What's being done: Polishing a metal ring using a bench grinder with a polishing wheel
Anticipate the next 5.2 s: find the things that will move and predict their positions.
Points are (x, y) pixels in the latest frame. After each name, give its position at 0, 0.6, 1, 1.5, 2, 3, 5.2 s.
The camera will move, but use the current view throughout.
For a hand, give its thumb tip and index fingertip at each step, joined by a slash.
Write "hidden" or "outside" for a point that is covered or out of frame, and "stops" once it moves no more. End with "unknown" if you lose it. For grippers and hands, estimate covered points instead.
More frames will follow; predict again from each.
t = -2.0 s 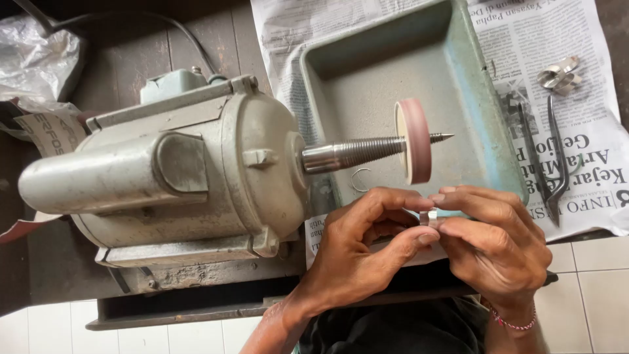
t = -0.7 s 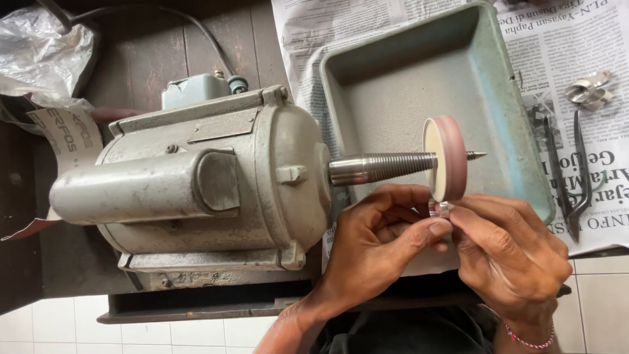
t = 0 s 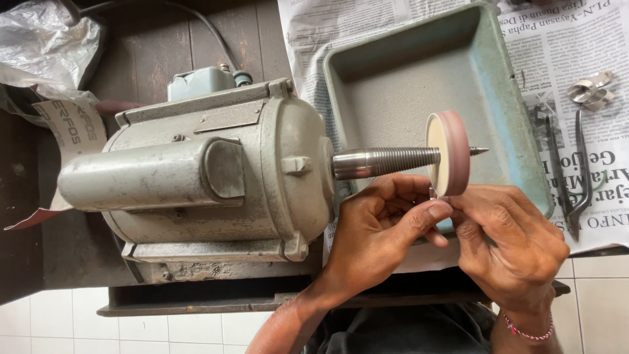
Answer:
wide silver ring: (435, 196) (435, 195) (435, 194) (446, 207) (457, 221) (499, 221) hidden
left hand: (443, 207)/(442, 191) (441, 206)/(439, 192) (441, 207)/(434, 191) (442, 207)/(436, 193) (458, 243)/(455, 206) (447, 225)/(446, 226) (424, 229)/(422, 221)
right hand: (464, 195)/(450, 198) (461, 198)/(450, 202) (459, 194)/(449, 201) (457, 197)/(450, 199) (473, 230)/(468, 223) (509, 234)/(509, 224) outside

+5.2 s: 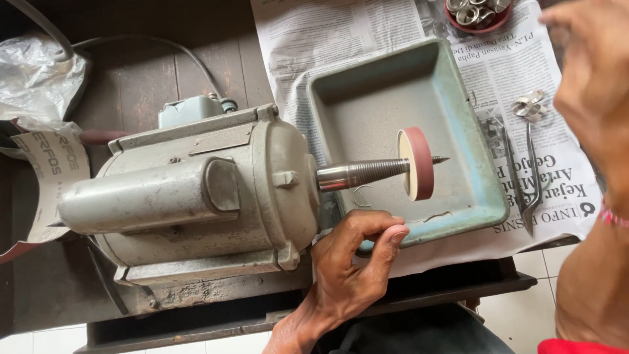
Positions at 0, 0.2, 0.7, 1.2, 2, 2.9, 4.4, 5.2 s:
wide silver ring: hidden hidden hidden (496, 229) (456, 228) (421, 218) hidden (418, 213)
left hand: (399, 231)/(397, 224) (405, 237)/(403, 230) (429, 248)/(424, 234) (489, 257)/(477, 240) (438, 233)/(438, 209) (415, 216)/(425, 212) (402, 190)/(413, 209) (412, 212)/(416, 209)
right hand: (567, 24)/(546, 8) (564, 124)/(540, 110) (529, 126)/(537, 128) (510, 232)/(520, 227) (463, 237)/(484, 231) (425, 228)/(441, 218) (416, 198)/(420, 201) (425, 221)/(427, 216)

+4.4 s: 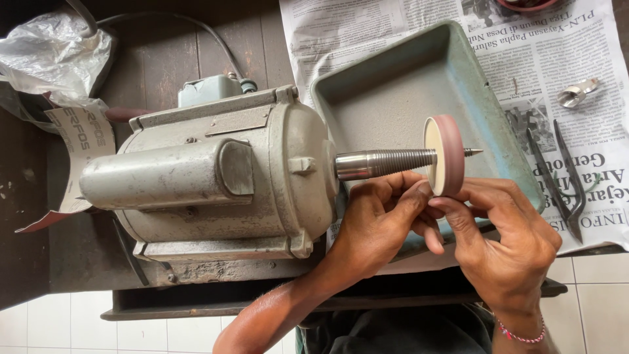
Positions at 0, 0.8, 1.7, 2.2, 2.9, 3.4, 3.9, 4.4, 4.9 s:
wide silver ring: hidden (445, 209) hidden hidden (442, 202) (447, 213) (436, 201) (432, 193) (433, 192)
left hand: (429, 183)/(439, 204) (438, 207)/(442, 204) (431, 187)/(435, 203) (431, 182)/(441, 203) (432, 193)/(436, 209) (440, 215)/(441, 212) (437, 207)/(436, 190) (438, 201)/(446, 190) (438, 198)/(449, 193)
right hand: (443, 192)/(448, 196) (452, 218)/(455, 213) (448, 196)/(448, 200) (444, 194)/(446, 196) (448, 206)/(450, 208) (467, 227)/(461, 218) (457, 196)/(453, 200) (454, 191)/(451, 193) (453, 189)/(450, 189)

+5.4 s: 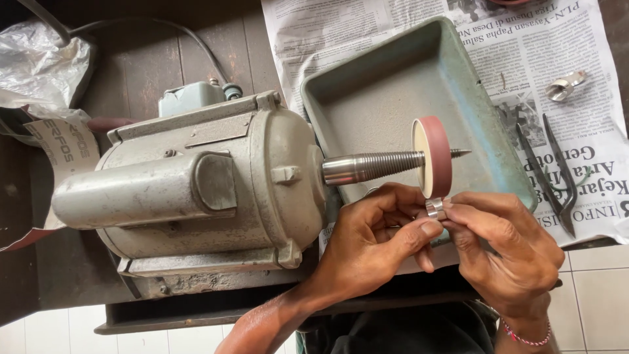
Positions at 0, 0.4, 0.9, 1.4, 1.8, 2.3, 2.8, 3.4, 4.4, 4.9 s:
wide silver ring: (435, 208) (427, 202) (423, 196) (423, 195) (422, 195) (442, 219) (437, 210) (425, 199) (424, 197) (429, 204)
left hand: (436, 227)/(433, 210) (430, 214)/(433, 195) (430, 207)/(435, 198) (428, 204)/(434, 198) (428, 204)/(433, 198) (441, 238)/(443, 212) (437, 227)/(436, 206) (427, 211)/(430, 197) (427, 208)/(429, 203) (428, 218)/(424, 198)
right hand: (456, 214)/(451, 207) (447, 201)/(443, 201) (450, 195)/(437, 196) (446, 193)/(436, 194) (443, 194)/(436, 194) (464, 228)/(457, 221) (458, 220)/(449, 214) (449, 200)/(438, 205) (446, 198)/(435, 196) (446, 204)/(440, 205)

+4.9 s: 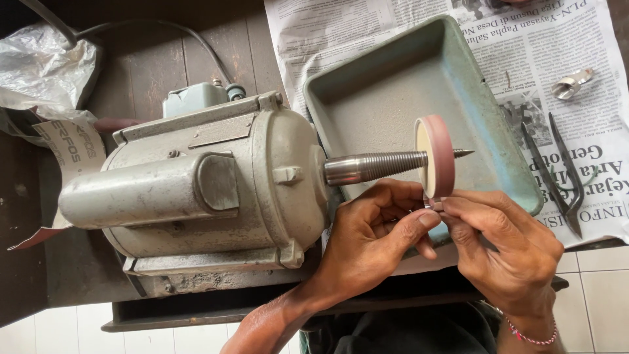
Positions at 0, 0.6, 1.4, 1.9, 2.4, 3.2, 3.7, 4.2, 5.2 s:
wide silver ring: (432, 205) (426, 198) (448, 214) (448, 218) (431, 202) (428, 198) (438, 207) (448, 218) (431, 201)
left hand: (432, 219)/(427, 199) (430, 209)/(433, 199) (447, 233)/(444, 207) (446, 238)/(443, 204) (433, 216)/(430, 194) (433, 209)/(433, 202) (431, 208)/(430, 200) (447, 237)/(436, 212) (433, 212)/(427, 193)
right hand: (449, 205)/(443, 206) (451, 198)/(439, 198) (465, 221)/(459, 217) (467, 229)/(461, 222) (448, 201)/(443, 202) (449, 197)/(441, 200) (446, 197)/(440, 199) (467, 224)/(458, 220) (451, 200)/(442, 199)

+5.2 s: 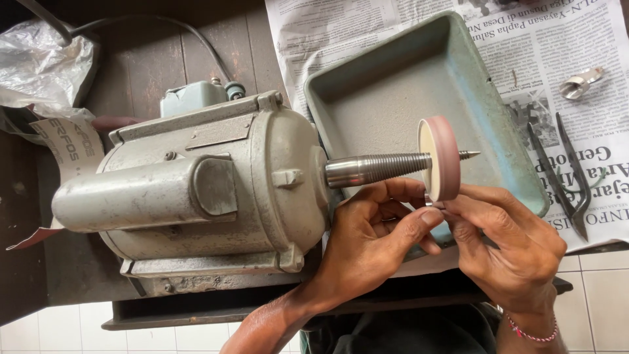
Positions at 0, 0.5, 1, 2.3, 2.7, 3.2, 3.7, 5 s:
wide silver ring: (433, 203) (432, 200) (431, 199) (436, 203) (444, 217) (443, 218) (440, 210) (430, 197)
left hand: (435, 215)/(429, 194) (437, 209)/(433, 198) (435, 208)/(426, 197) (437, 216)/(428, 197) (447, 236)/(436, 206) (446, 239)/(435, 209) (440, 227)/(434, 203) (437, 205)/(440, 197)
right hand: (453, 202)/(445, 201) (454, 198)/(446, 202) (453, 195)/(444, 200) (456, 204)/(445, 201) (460, 223)/(456, 217) (470, 224)/(461, 219) (456, 211)/(452, 212) (455, 194)/(448, 195)

